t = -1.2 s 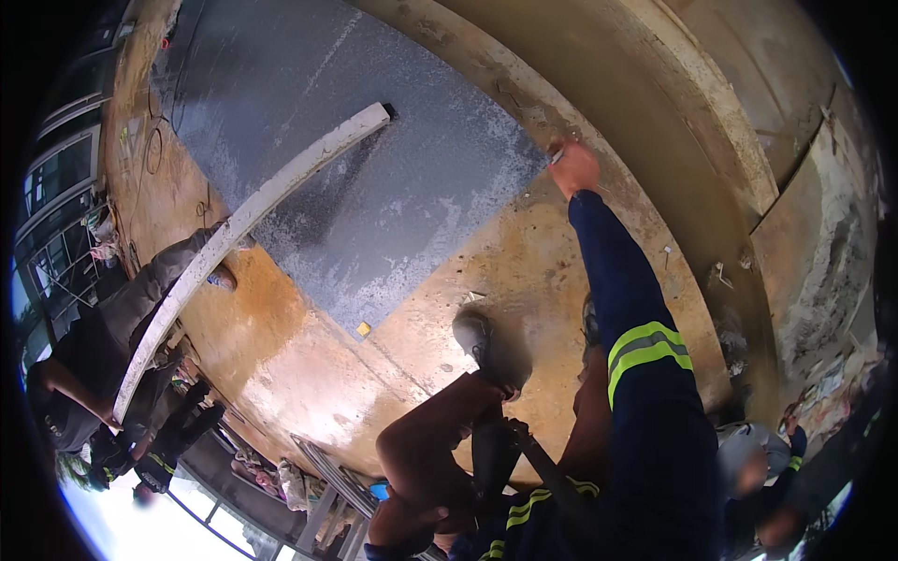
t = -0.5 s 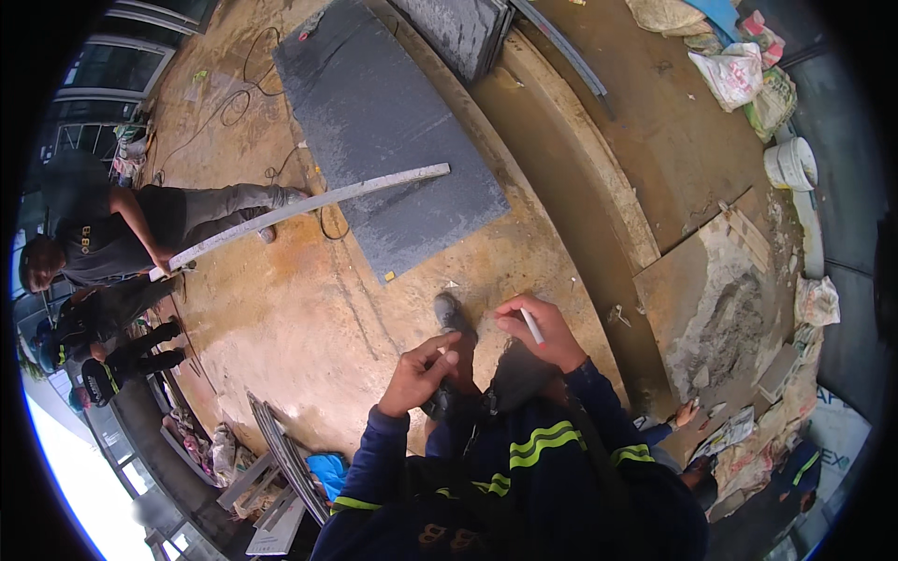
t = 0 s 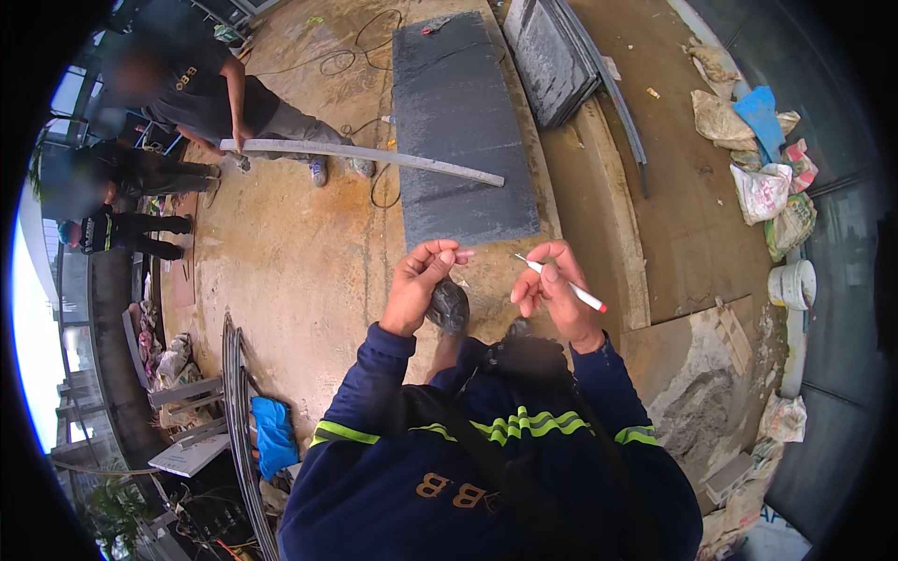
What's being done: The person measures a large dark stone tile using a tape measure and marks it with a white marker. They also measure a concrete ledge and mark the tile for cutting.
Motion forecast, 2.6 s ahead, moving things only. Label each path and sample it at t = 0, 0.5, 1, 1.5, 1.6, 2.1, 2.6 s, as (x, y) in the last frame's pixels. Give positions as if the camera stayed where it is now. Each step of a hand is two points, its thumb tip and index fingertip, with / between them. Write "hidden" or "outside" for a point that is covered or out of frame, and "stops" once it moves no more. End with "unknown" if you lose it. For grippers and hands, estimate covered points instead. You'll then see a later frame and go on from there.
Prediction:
white marker with red end: (565, 285) (505, 297) (533, 274) (541, 285) (546, 287) (545, 324) (584, 295)
small clear marker cap: (464, 254) (473, 236) (460, 249) (470, 265) (471, 268) (495, 293) hidden
left hand: (450, 256)/(457, 248) (454, 235)/(458, 235) (439, 246)/(454, 247) (449, 258)/(463, 255) (449, 260)/(463, 257) (483, 281)/(494, 292) (490, 265)/(485, 271)
right hand: (548, 264)/(518, 263) (446, 283)/(463, 292) (498, 257)/(504, 264) (506, 264)/(514, 276) (508, 266)/(516, 278) (512, 304)/(484, 280) (573, 292)/(573, 283)

